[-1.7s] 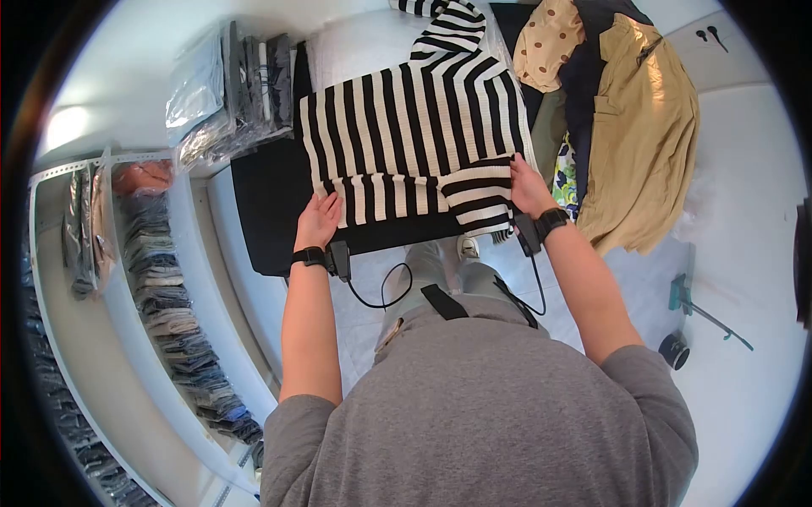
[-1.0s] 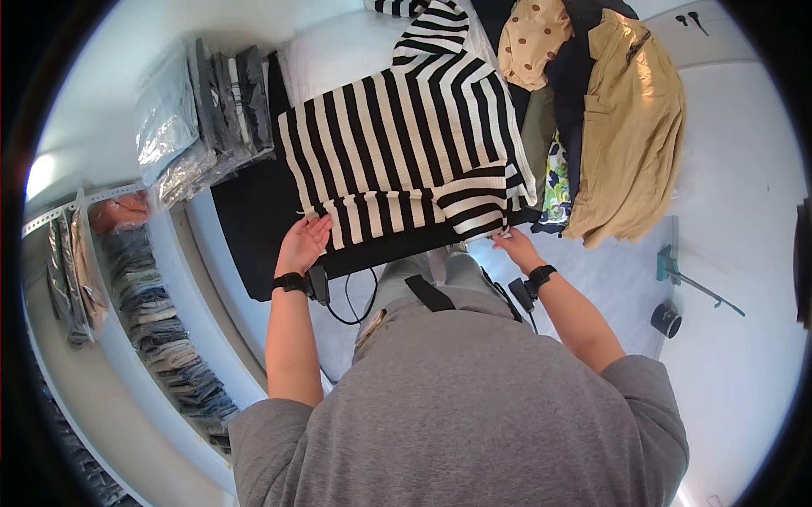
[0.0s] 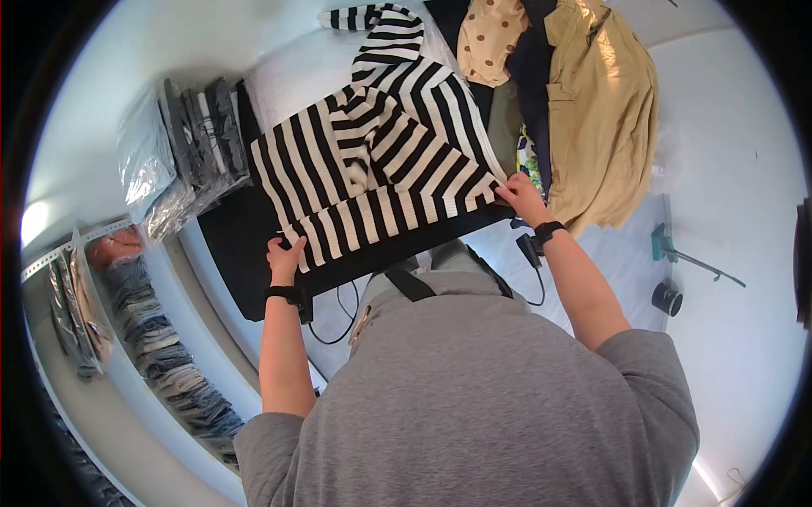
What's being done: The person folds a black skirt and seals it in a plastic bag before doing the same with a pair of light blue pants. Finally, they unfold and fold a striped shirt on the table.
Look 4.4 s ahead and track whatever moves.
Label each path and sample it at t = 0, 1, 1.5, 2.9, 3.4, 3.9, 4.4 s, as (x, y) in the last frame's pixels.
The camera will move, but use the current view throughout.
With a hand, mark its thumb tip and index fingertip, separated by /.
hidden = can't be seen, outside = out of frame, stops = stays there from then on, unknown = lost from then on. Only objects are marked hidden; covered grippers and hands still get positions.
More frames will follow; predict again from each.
black and white striped shirt: (377, 171) (394, 162) (392, 164) (367, 177) (367, 168) (365, 162) (367, 156)
left hand: (299, 238)/(284, 241) (366, 139)/(356, 132) (246, 121)/(246, 110) (267, 275)/(268, 268) (339, 237)/(329, 214) (308, 219)/(303, 212) (280, 133)/(276, 116)
right hand: (498, 193)/(503, 191) (515, 186)/(510, 198) (498, 193)/(509, 199) (499, 198)/(496, 194) (418, 203)/(402, 186) (428, 172)/(426, 167) (407, 39)/(430, 35)

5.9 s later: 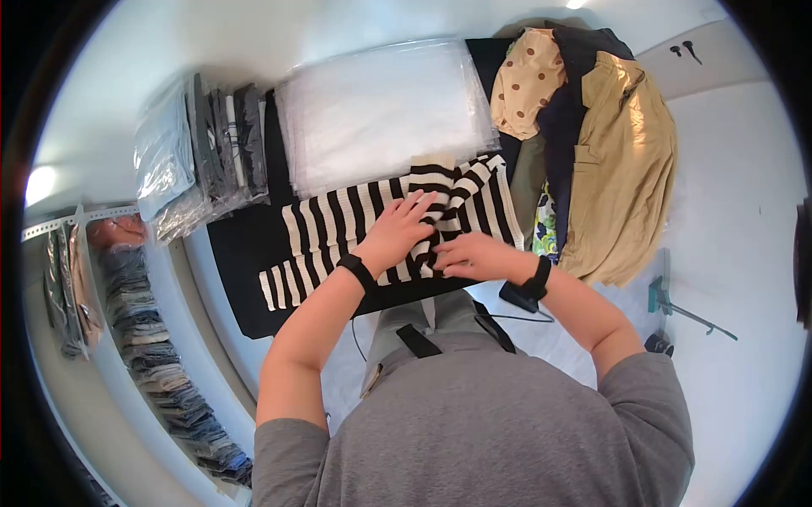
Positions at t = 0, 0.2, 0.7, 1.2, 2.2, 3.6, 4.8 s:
black and white striped shirt: (396, 226) (403, 228) (409, 230) (408, 228) (388, 230) (384, 239) (394, 234)
left hand: (409, 237)/(427, 231) (420, 260)/(430, 255) (442, 316)/(456, 307) (309, 255)/(310, 229) (287, 229)/(268, 218) (385, 214)/(387, 197) (438, 205)/(432, 191)
right hand: (453, 268)/(443, 261) (501, 185)/(488, 173) (509, 182)/(503, 178) (512, 183)/(496, 176) (487, 174)/(496, 162) (474, 164)/(476, 165) (483, 181)/(470, 172)

